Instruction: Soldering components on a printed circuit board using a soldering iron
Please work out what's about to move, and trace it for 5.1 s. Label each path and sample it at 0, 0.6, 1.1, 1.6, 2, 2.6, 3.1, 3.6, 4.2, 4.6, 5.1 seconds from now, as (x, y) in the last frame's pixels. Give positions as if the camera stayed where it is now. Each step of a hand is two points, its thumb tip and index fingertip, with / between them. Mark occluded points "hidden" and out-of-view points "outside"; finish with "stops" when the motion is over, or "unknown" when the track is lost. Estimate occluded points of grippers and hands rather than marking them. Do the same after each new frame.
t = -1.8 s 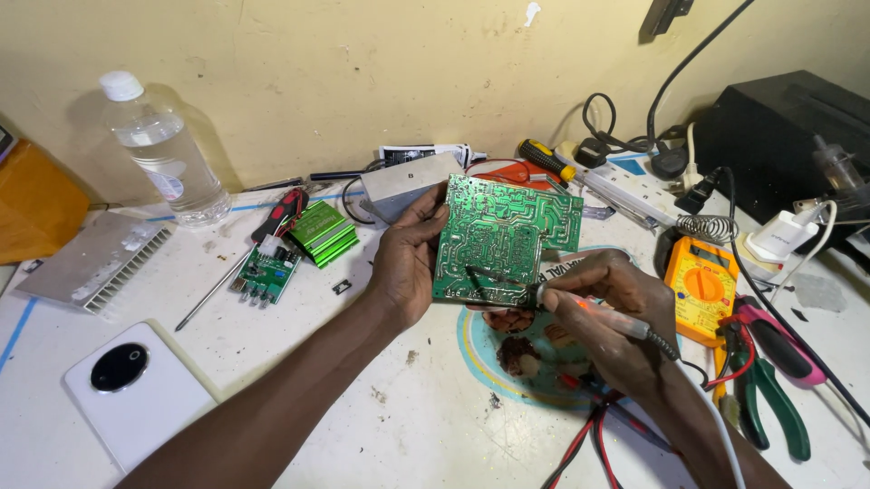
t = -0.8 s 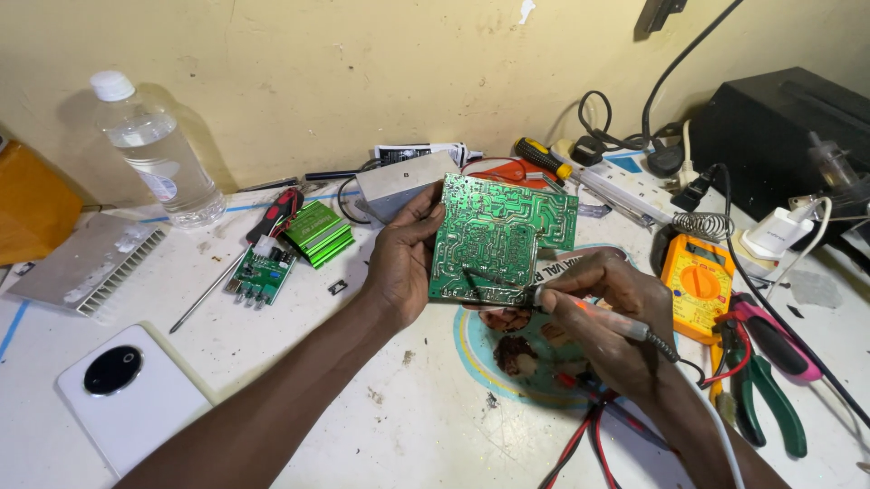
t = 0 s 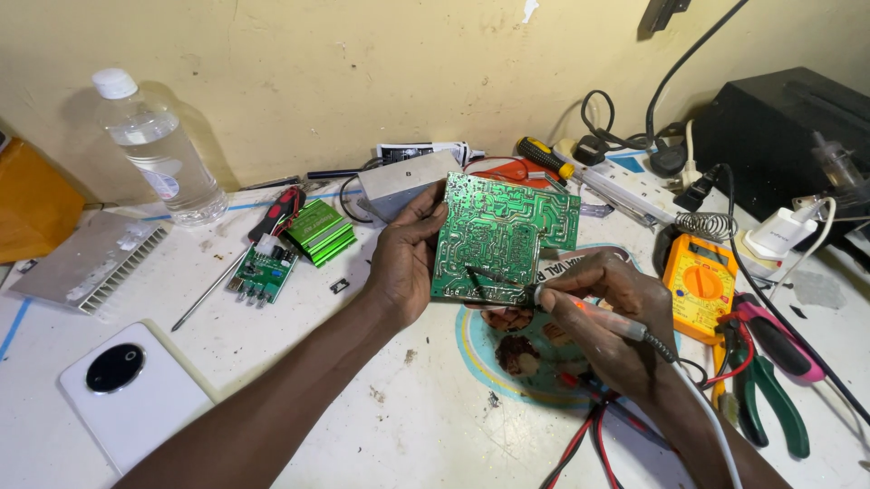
soldering iron: (568, 303) (568, 305) (566, 307) (564, 310) (564, 314) (564, 315) (557, 317) (554, 319) (560, 311) (568, 308) (573, 303)
right hand: (544, 316)/(553, 268) (539, 319)/(551, 272) (538, 324)/(551, 275) (541, 302)/(549, 288) (552, 302)/(541, 277) (549, 305)/(544, 290) (538, 313)/(535, 306) (534, 316)/(535, 314) (544, 317)/(548, 288) (553, 309)/(558, 284) (554, 309)/(560, 280)

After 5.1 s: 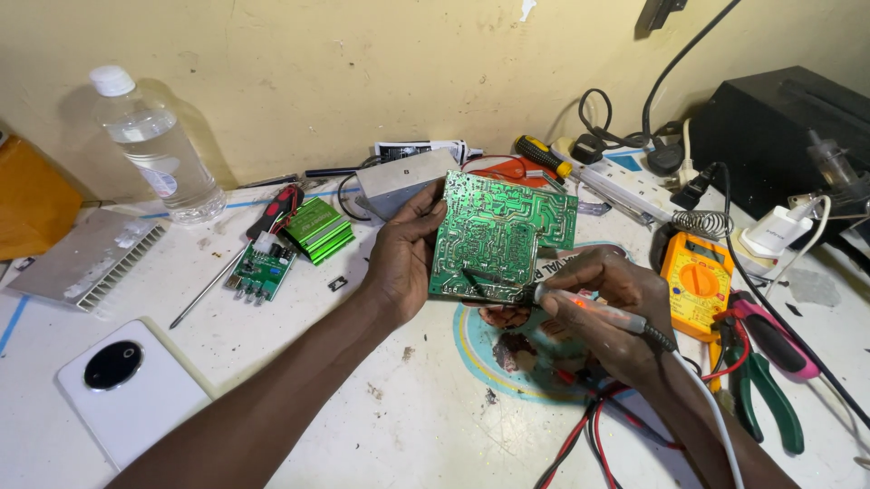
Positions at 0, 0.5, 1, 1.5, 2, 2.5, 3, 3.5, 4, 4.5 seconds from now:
soldering iron: (570, 300) (566, 302) (560, 303) (561, 302) (558, 299) (555, 297) (551, 296) stops
right hand: (550, 306)/(556, 277) (536, 328)/(546, 280) (538, 312)/(544, 284) (547, 310)/(547, 285) (541, 309)/(543, 285) (545, 308)/(546, 280) (538, 303)/(541, 276) (539, 306)/(543, 277) (540, 284)/(542, 279) (535, 278)/(537, 275)

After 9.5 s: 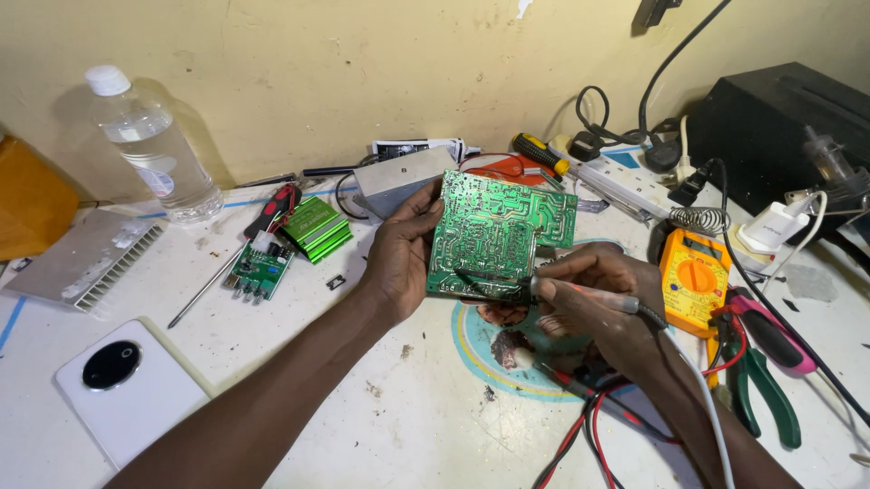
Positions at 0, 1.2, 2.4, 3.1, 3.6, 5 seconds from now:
soldering iron: (560, 291) (553, 295) (544, 298) (548, 287) (548, 287) (580, 278)
left hand: (447, 208)/(443, 177) (445, 206)/(443, 179) (446, 207)/(444, 177) (444, 207)/(442, 179) (444, 205)/(442, 178) (435, 205)/(424, 201)
right hand: (550, 287)/(542, 276) (542, 292)/(542, 269) (528, 307)/(525, 277) (543, 275)/(542, 262) (542, 286)/(544, 267) (562, 273)/(574, 271)

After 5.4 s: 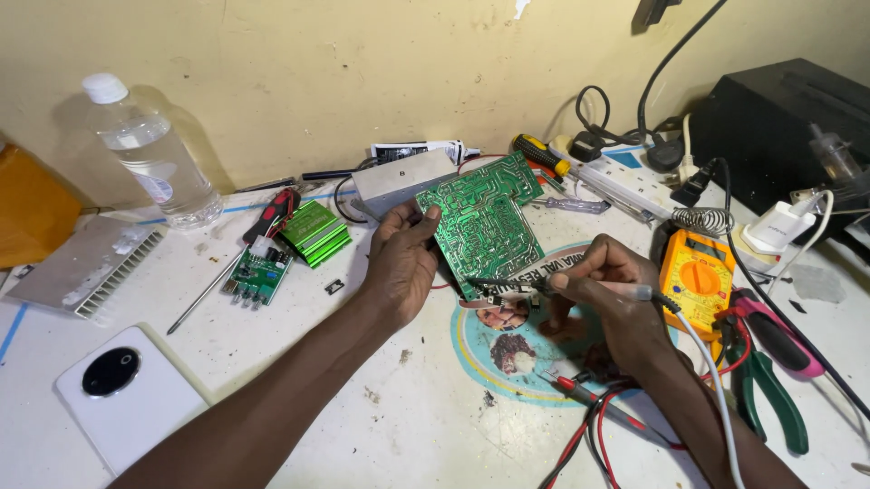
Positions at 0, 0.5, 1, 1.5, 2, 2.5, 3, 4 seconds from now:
right hand: (540, 284)/(553, 283) (561, 274)/(566, 273) (550, 300)/(557, 290) (559, 279)/(562, 274) stops

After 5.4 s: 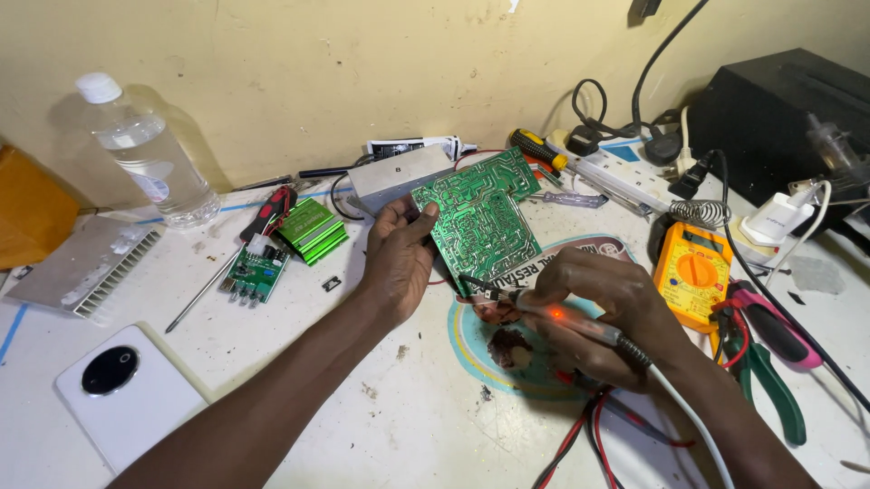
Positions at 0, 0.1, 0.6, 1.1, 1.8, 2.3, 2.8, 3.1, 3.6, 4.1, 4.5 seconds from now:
soldering iron: (549, 311) (549, 311) (558, 300) (561, 287) (597, 263) (571, 282) (570, 276) (665, 209) (833, 224) (779, 226) (736, 226)
right hand: (529, 317)/(536, 310) (527, 316)/(534, 310) (536, 312)/(547, 297) (544, 304)/(547, 281) (578, 259)/(581, 249) (550, 266)/(554, 275) (548, 262)/(553, 266) (640, 214)/(663, 197) outside (779, 177)/(793, 230) (711, 241)/(729, 222)

